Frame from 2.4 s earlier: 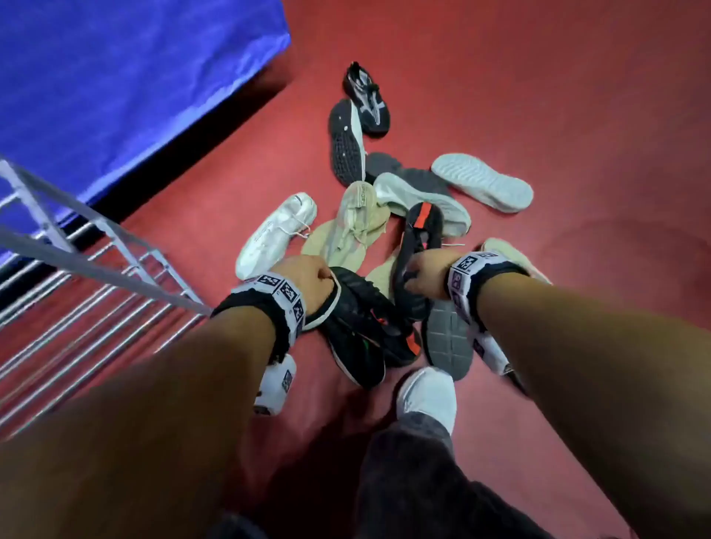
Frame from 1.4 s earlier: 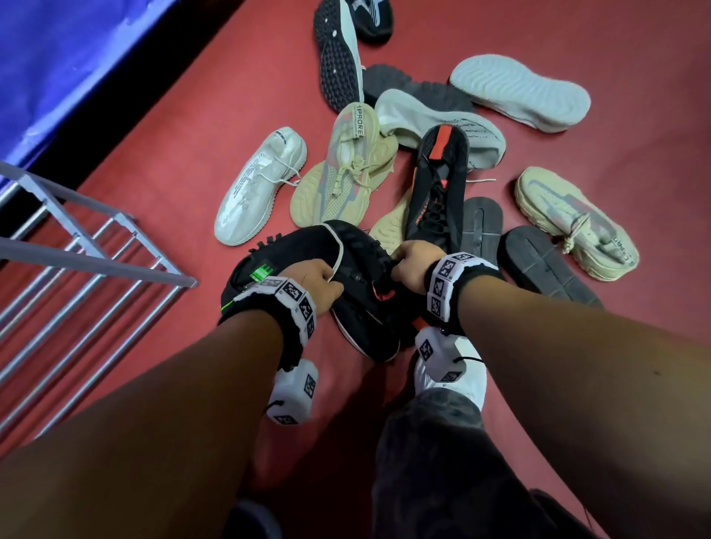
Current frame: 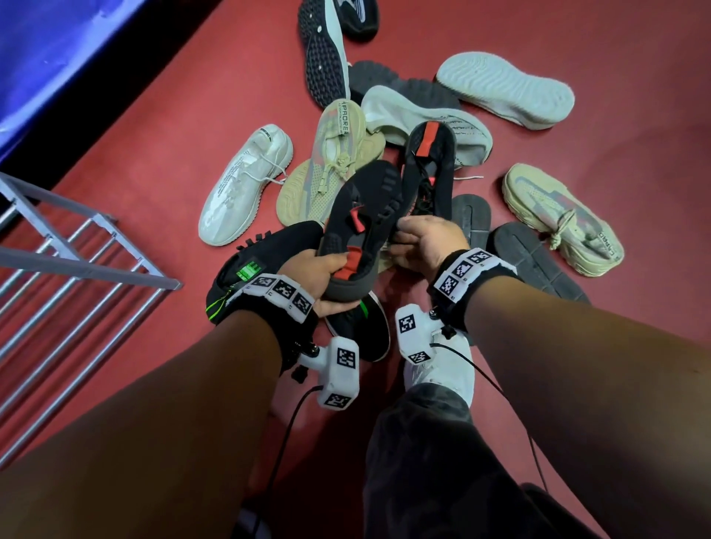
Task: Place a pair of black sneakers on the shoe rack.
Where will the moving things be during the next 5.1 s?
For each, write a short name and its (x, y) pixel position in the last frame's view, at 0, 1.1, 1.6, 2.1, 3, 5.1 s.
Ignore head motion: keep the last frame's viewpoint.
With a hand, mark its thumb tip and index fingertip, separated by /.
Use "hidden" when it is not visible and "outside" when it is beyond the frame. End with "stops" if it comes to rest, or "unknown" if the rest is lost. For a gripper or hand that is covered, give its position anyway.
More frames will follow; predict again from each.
black sneaker with red accents: (361, 228) (331, 227) hidden hidden hidden hidden
left hand: (353, 259)/(357, 263) (327, 249)/(316, 261) unknown
right hand: (397, 232)/(403, 234) (422, 224)/(422, 225) unknown

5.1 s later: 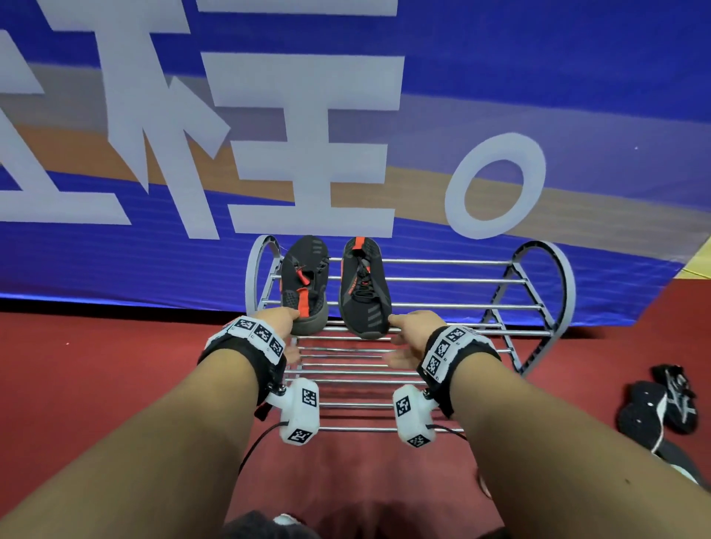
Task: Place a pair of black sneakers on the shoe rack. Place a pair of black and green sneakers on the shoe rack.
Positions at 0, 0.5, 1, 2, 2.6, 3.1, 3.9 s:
black and green sneaker: (528, 485) (528, 485) (528, 485) (528, 485) (528, 485) (537, 498) (614, 487)
left hand: (299, 314)/(298, 324) (430, 252)/(409, 251) outside (703, 436)/(686, 409) (545, 487)/(534, 485) (556, 502)/(556, 530) outside
right hand: (388, 320)/(390, 324) (620, 278)/(630, 290) outside outside (612, 506)/(618, 525) (621, 538)/(619, 535) outside

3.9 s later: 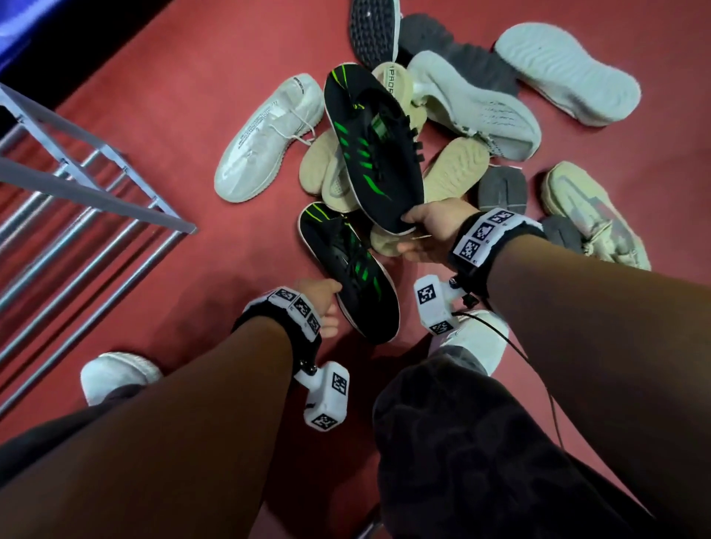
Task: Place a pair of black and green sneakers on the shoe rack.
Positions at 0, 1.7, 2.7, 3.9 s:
black and green sneaker: (350, 272) (331, 271) hidden hidden
left hand: (342, 287)/(342, 299) (351, 300)/(335, 306) unknown

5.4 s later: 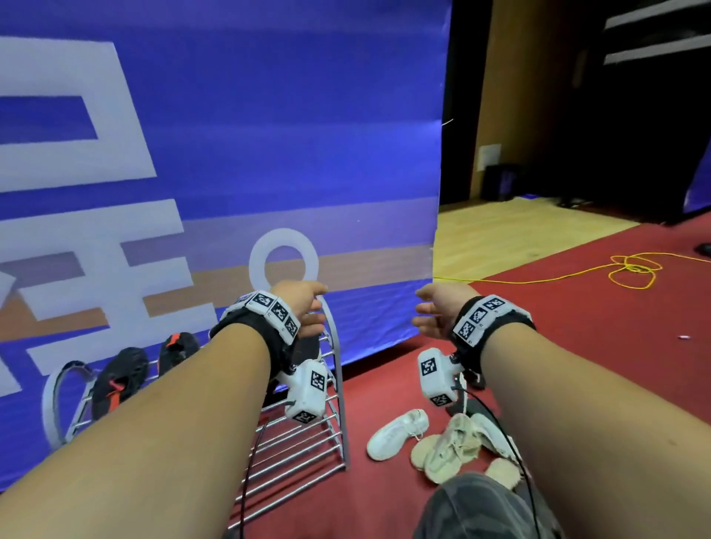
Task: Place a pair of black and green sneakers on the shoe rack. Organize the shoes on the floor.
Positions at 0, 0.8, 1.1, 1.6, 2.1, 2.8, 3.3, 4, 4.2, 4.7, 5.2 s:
dark gray shoe with orange marks: (535, 516) (535, 516) (535, 516) (535, 516) (535, 516) (535, 516) (515, 515) (488, 468) stops
white knit sneaker: (495, 437) (495, 437) (495, 437) (495, 437) (495, 437) (495, 437) (495, 437) (496, 440) (495, 444) (522, 463) (570, 464)
left hand: (325, 289)/(325, 293) (437, 291)/(429, 272) (454, 311)/(453, 288) (493, 331)/(489, 314) (475, 380)/(469, 370) (500, 488)/(497, 488) (518, 489)/(513, 489) (468, 420)/(469, 417) (470, 428)/(472, 424) (486, 443)/(478, 435) (479, 434)/(473, 437)
right hand: (417, 295)/(417, 296) (538, 323)/(549, 303) (578, 362)/(581, 327) (609, 399)/(618, 375) (552, 436)/(559, 433) (543, 503)/(540, 504) (538, 501)/(525, 486) (522, 444)/(529, 449) (514, 456)/(516, 455) (543, 461)/(543, 460) (529, 448)/(526, 446)

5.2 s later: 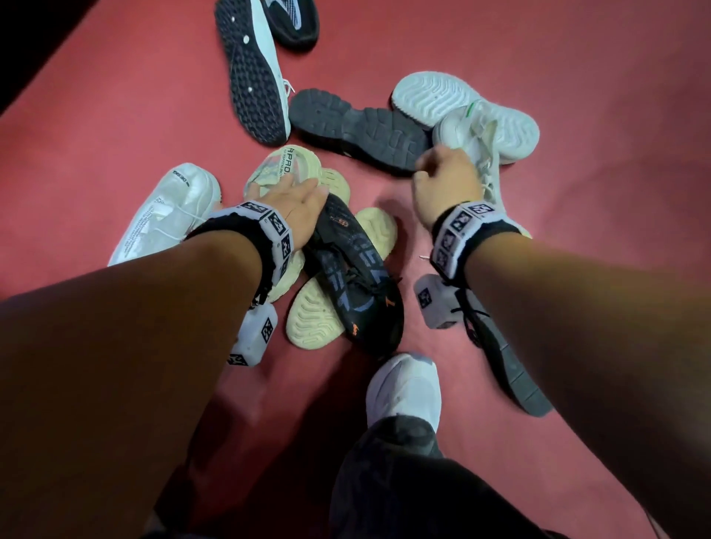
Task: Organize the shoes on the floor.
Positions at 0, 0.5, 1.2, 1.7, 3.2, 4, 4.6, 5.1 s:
black sneaker with white pattern: (359, 131) (358, 127) (344, 121) (354, 115) (351, 97) (360, 122) stops
white sneaker with black sole: (252, 67) (252, 67) (252, 67) (252, 67) (252, 67) (221, 43) (180, 75) (180, 75)
beige sneaker with gray stripe: (283, 211) (283, 211) (283, 211) (283, 211) (283, 211) (283, 211) (283, 211) (253, 265)
left hand: (321, 187)/(313, 182) (315, 186)/(307, 168) (315, 189)/(309, 166) (318, 187)/(306, 162) (233, 159)/(212, 128) (191, 226)/(189, 186) (219, 198)/(210, 193) unknown
right hand: (426, 175)/(418, 170) (399, 151)/(396, 159) (385, 122)/(384, 138) (399, 113)/(395, 120) (319, 126)/(318, 114) (199, 132)/(192, 121) (293, 123)/(293, 126) (336, 239)/(348, 202)

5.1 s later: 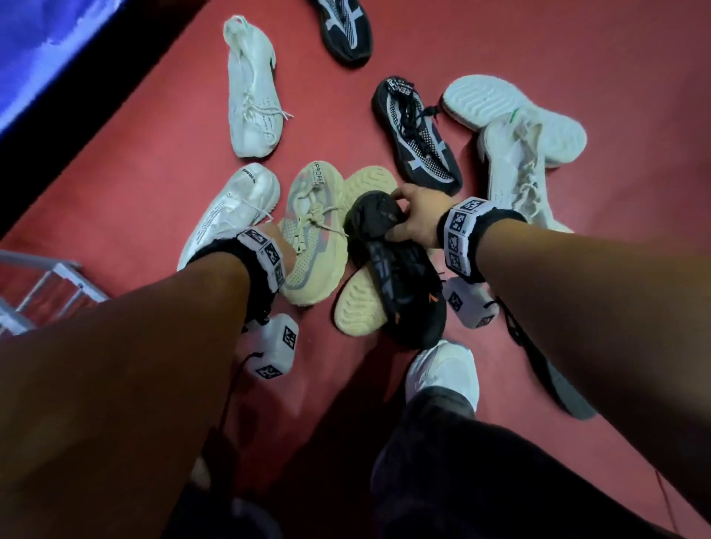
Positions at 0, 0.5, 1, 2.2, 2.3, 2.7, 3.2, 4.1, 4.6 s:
dark gray shoe with orange marks: (397, 267) (395, 269) (433, 168) (341, 168) stops
beige sneaker with gray stripe: (304, 258) (275, 313) (301, 292) stops
pale yellow sneaker: (364, 189) (364, 189) (341, 211) (288, 166) (284, 178) stops
pale yellow sneaker: (367, 298) (367, 298) (367, 298) (367, 298) (387, 267) (409, 260) (393, 256) (507, 257) (507, 257)
right hand: (385, 232)/(396, 200) (383, 274)/(409, 264) (445, 172)/(445, 172) (426, 197)/(433, 194) (422, 203)/(431, 197) (426, 227)/(428, 230) (446, 211)/(446, 207) (581, 290)/(606, 281) (592, 332)/(598, 338)

